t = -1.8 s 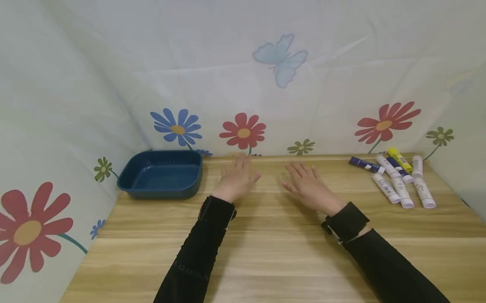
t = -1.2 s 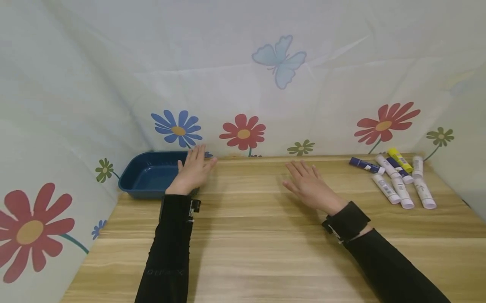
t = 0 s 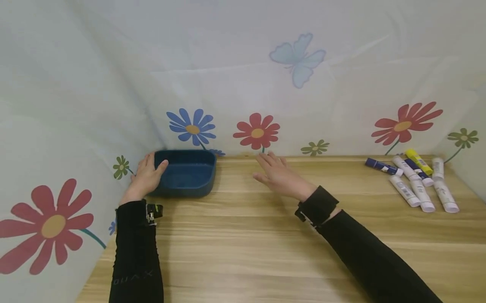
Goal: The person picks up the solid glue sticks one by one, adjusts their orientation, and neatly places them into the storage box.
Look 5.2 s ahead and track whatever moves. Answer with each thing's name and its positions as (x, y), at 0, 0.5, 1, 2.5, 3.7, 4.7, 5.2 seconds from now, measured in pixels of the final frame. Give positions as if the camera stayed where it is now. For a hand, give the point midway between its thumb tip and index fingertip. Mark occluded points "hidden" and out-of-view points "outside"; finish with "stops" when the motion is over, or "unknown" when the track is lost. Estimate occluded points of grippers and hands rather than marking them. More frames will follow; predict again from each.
blue plastic storage box: (177, 173) (178, 174) (187, 173) (239, 172) (279, 178) (299, 183) (307, 188)
left hand: (166, 156) (155, 161) (160, 164) (208, 160) (243, 168) (261, 174) (267, 180)
right hand: (259, 166) (240, 171) (241, 171) (282, 167) (316, 168) (337, 174) (344, 178)

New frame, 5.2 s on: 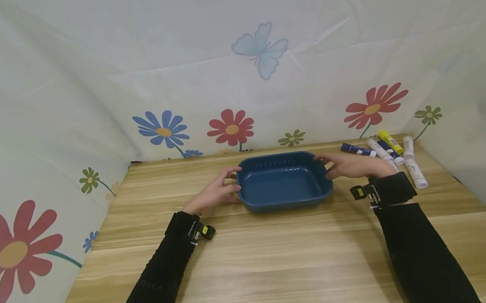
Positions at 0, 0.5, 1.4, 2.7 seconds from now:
right hand: (320, 167) (322, 166) (336, 155) (369, 148)

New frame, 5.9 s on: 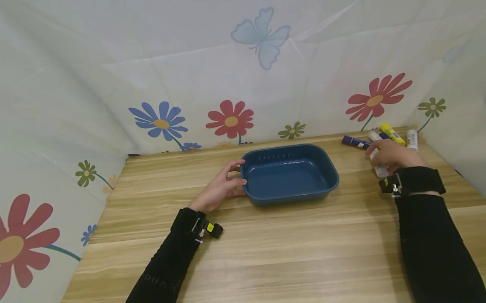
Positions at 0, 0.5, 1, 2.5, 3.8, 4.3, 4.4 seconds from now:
white glue stick: hidden (377, 155) (375, 150) (344, 147) (328, 156) (322, 160) (320, 161)

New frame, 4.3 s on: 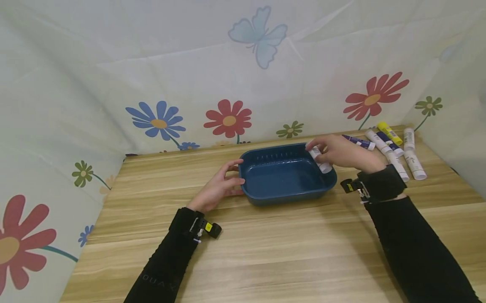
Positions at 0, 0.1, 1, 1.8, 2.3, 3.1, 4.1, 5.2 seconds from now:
white glue stick: (320, 159) (318, 160) (313, 168) (313, 170) (313, 170) (316, 170) (315, 172) (316, 176)
right hand: (311, 155) (310, 156) (307, 163) (307, 166) (306, 165) (308, 167) (313, 170) (306, 166)

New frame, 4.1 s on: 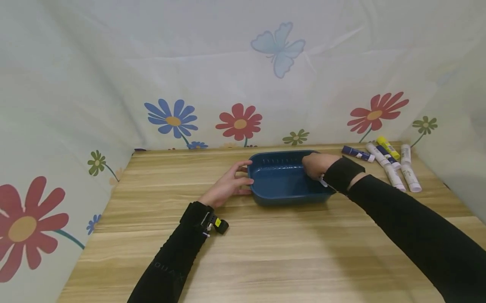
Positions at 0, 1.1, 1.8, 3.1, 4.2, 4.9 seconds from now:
right hand: (319, 175) (312, 171) (343, 148) (387, 156) unknown

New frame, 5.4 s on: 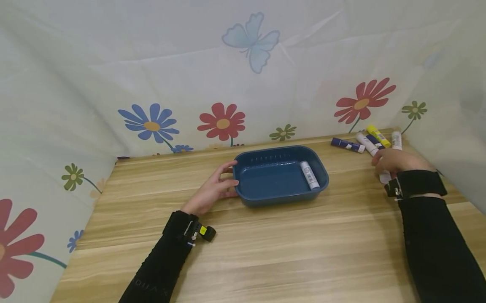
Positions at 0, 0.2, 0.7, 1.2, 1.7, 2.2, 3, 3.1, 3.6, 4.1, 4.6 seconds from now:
white glue stick: (383, 171) (383, 171) (370, 162) (351, 163) (339, 158) (331, 157) (311, 163) (309, 163) (305, 167) (301, 170) (301, 174)

